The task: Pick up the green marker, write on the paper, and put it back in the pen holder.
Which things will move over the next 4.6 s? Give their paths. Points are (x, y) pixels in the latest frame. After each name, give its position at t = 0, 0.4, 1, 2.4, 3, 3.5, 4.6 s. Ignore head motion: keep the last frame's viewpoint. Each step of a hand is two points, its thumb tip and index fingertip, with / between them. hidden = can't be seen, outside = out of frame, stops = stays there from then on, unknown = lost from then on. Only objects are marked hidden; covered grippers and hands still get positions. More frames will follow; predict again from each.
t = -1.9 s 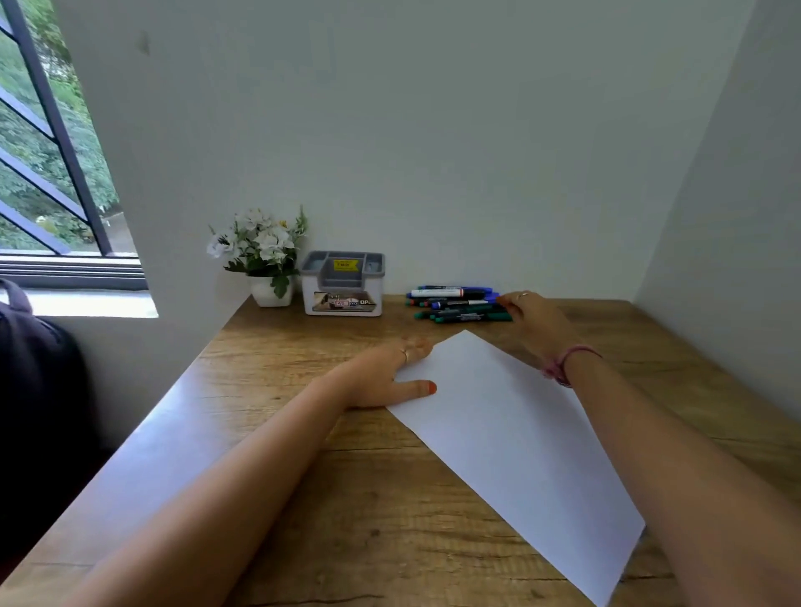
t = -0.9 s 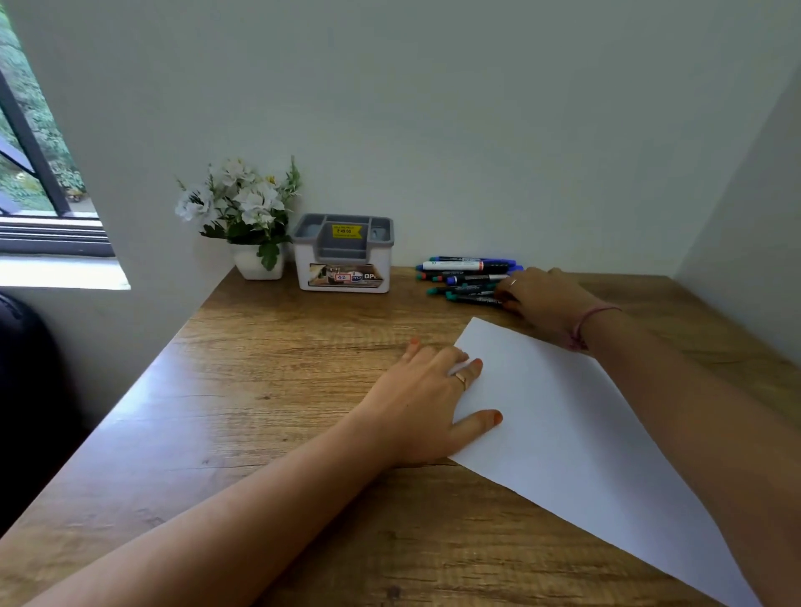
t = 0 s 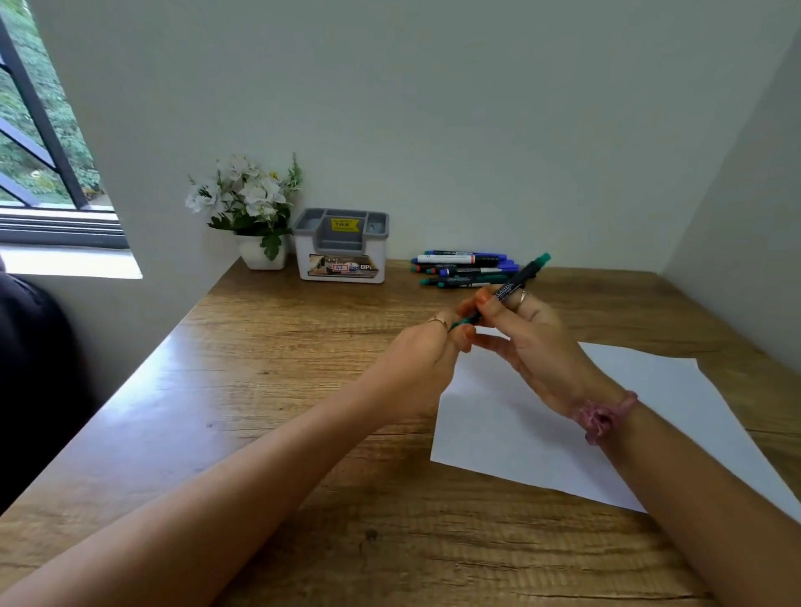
green-capped marker: (498, 295) (484, 306) (503, 317) (479, 376) (481, 373) (482, 369) (480, 364)
left hand: (470, 322)/(471, 336) (470, 317)/(442, 360) (459, 382)/(440, 337) (443, 414)/(444, 351) (444, 415)/(439, 355) (448, 406)/(436, 357) (447, 408)/(435, 359)
right hand: (480, 294)/(460, 301) (472, 300)/(447, 308) (494, 301)/(490, 310) (451, 424)/(443, 426) (451, 423)/(446, 424) (447, 420)/(446, 422) (447, 412)/(442, 415)

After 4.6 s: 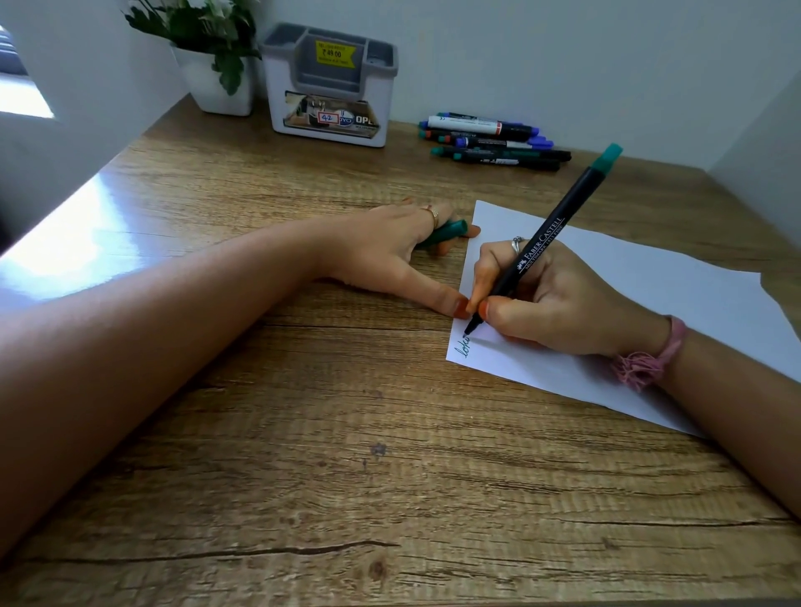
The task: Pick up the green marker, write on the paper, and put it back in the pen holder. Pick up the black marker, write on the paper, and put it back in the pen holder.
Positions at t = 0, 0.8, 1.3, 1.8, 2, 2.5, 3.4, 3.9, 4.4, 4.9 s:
green-capped marker: (541, 242) (589, 216) (571, 205) (513, 185) (497, 188) (500, 122) outside (283, 3) (286, 13) (286, 13)
black-capped marker: (506, 161) (506, 161) (506, 161) (506, 161) (506, 161) (506, 161) (506, 161) (506, 161) (519, 162) (527, 157)
left hand: (476, 302)/(458, 241) (470, 216)/(458, 203) (469, 207)/(442, 216) (459, 189)/(466, 169) (449, 188)/(452, 167) (451, 85)/(457, 77) outside outside (484, 146)/(477, 136) (499, 137)/(490, 123)
right hand: (480, 306)/(470, 310) (539, 213)/(495, 207) (529, 197)/(536, 194) (538, 178)/(541, 175) (522, 191)/(525, 189) (509, 206)/(497, 176) (477, 263)/(459, 230) stops

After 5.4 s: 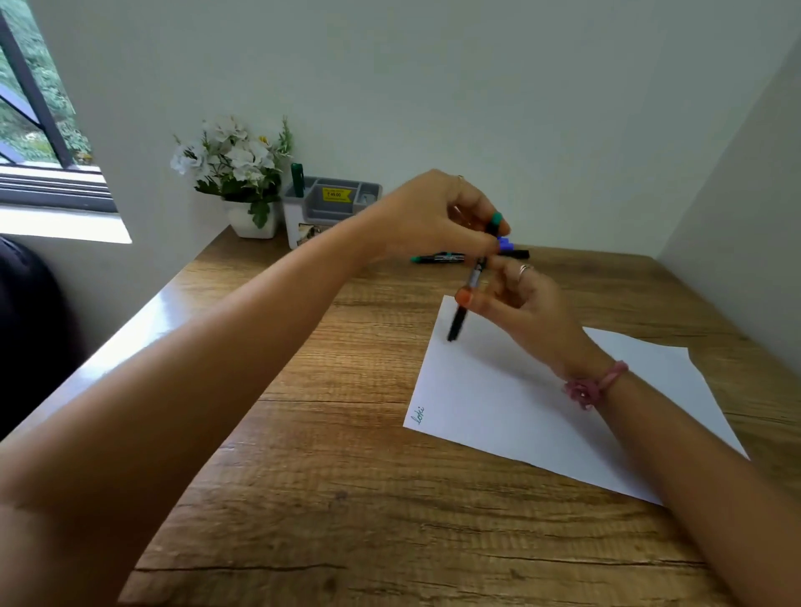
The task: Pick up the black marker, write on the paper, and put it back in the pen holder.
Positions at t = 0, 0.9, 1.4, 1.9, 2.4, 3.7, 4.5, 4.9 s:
black-capped marker: (474, 278) (508, 272) (495, 319) (469, 321) (467, 329) (467, 322) (467, 320) (501, 283)
left hand: (497, 242)/(507, 229) (485, 288)/(449, 328) (433, 375)/(447, 346) (432, 369)/(441, 351) (428, 357)/(447, 344) (430, 357)/(443, 346) (429, 358)/(440, 348) (433, 356)/(449, 332)
right hand: (461, 294)/(462, 270) (486, 265)/(468, 270) (443, 332)/(449, 331) (437, 367)/(432, 361) (435, 374)/(428, 374) (432, 366)/(431, 362) (434, 361)/(431, 360) (455, 313)/(451, 309)

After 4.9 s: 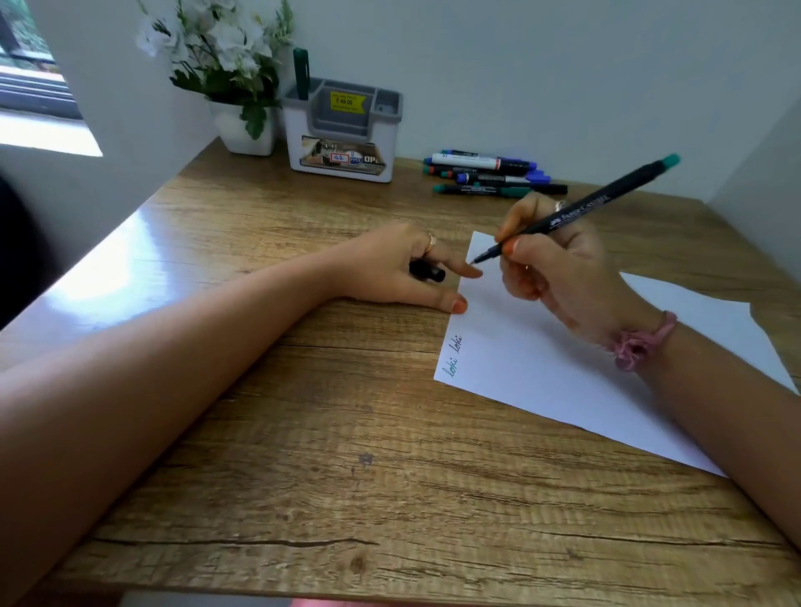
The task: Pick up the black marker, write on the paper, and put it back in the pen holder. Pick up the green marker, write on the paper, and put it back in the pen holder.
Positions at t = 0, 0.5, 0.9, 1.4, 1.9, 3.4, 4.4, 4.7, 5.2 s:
black-capped marker: (573, 210) (545, 257) (522, 261) (499, 222) (488, 230) (305, 61) (290, 76) stops
green-capped marker: (483, 190) (483, 190) (483, 190) (483, 190) (483, 190) (483, 190) (498, 187) (503, 190) (516, 181)
left hand: (469, 301)/(486, 273) (464, 273)/(462, 257) (466, 271)/(462, 253) (451, 231)/(452, 215) (449, 232)/(453, 213) (319, 28)/(303, 11) (476, 179)/(473, 171) (484, 188)/(483, 179) (558, 148)/(557, 124)
right hand: (504, 248)/(500, 243) (506, 257)/(514, 245) (488, 267)/(491, 250) (517, 220)/(532, 221) (509, 235)/(510, 232) (477, 279)/(458, 252) (473, 280)/(463, 250) (472, 282)/(463, 251) (504, 216)/(492, 212)

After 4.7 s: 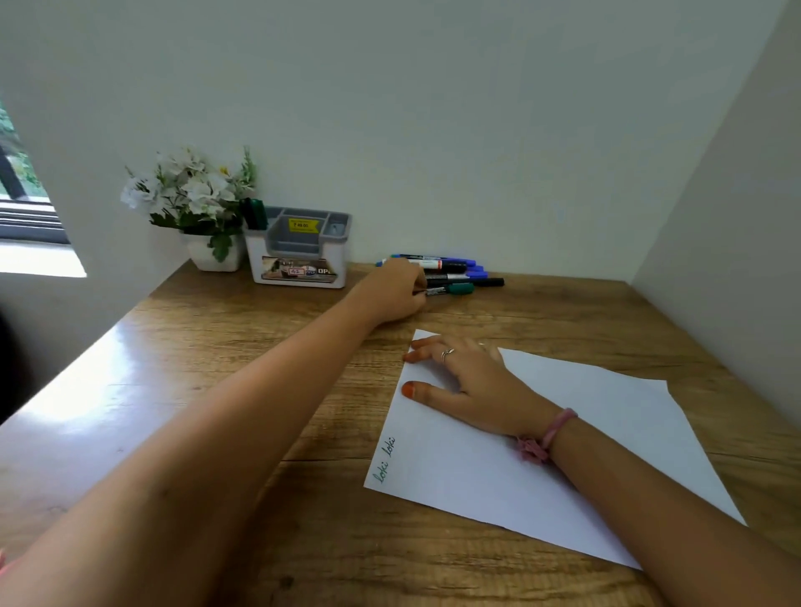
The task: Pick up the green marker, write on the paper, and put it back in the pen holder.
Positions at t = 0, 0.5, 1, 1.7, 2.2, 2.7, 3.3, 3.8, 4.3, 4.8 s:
green-capped marker: (438, 290) (418, 304) (481, 298) (447, 356) (438, 360) (438, 358) (440, 358) (441, 354) (444, 351) (445, 349)
left hand: (423, 289)/(424, 280) (452, 274)/(450, 255) (464, 307)/(458, 333) (394, 404)/(407, 369) (401, 407)/(414, 380) (400, 396)/(415, 378) (401, 399)/(411, 381) (396, 392)/(415, 376) stops
right hand: (406, 382)/(400, 351) (414, 331)/(411, 324) (463, 296)/(442, 298) (426, 356)/(415, 370) (408, 399)/(404, 395) (407, 395)/(402, 392) (409, 392)/(404, 392) (409, 388)/(406, 388) (411, 384)/(409, 385) (411, 378)/(410, 380)

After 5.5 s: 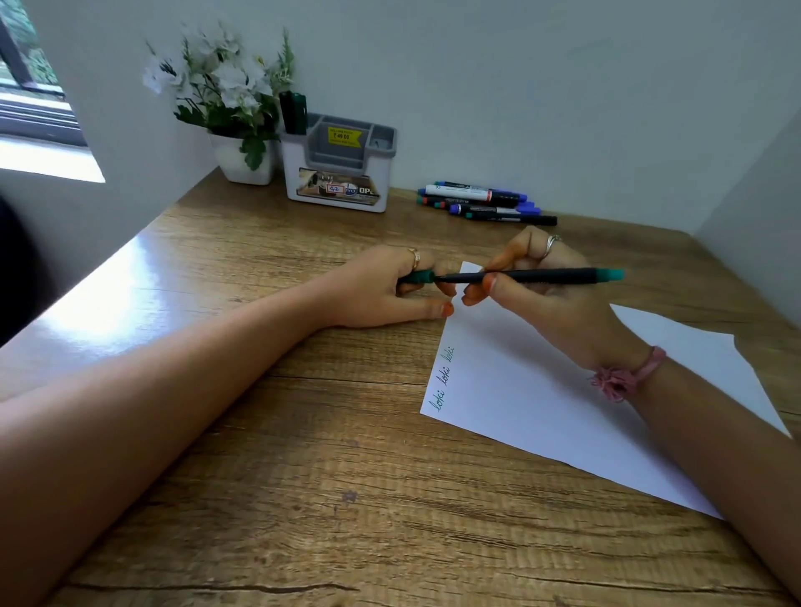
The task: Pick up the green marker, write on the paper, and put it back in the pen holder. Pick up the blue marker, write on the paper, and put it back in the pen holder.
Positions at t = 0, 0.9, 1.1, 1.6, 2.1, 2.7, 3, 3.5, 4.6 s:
green-capped marker: (519, 275) (475, 267) (470, 275) (465, 265) (340, 89) (299, 68) (300, 96) (301, 110) (301, 110)
left hand: (455, 305)/(450, 299) (435, 271)/(444, 247) (434, 272)/(447, 245) (438, 257)/(440, 223) (318, 57)/(298, 7) (307, 18)/outside (306, 61)/(299, 47) outside/(313, 2) (467, 200)/(467, 185)
right hand: (482, 280)/(491, 272) (486, 276)/(494, 259) (481, 285)/(482, 272) (482, 276)/(473, 281) (474, 302)/(467, 265) (469, 299)/(463, 271) stops

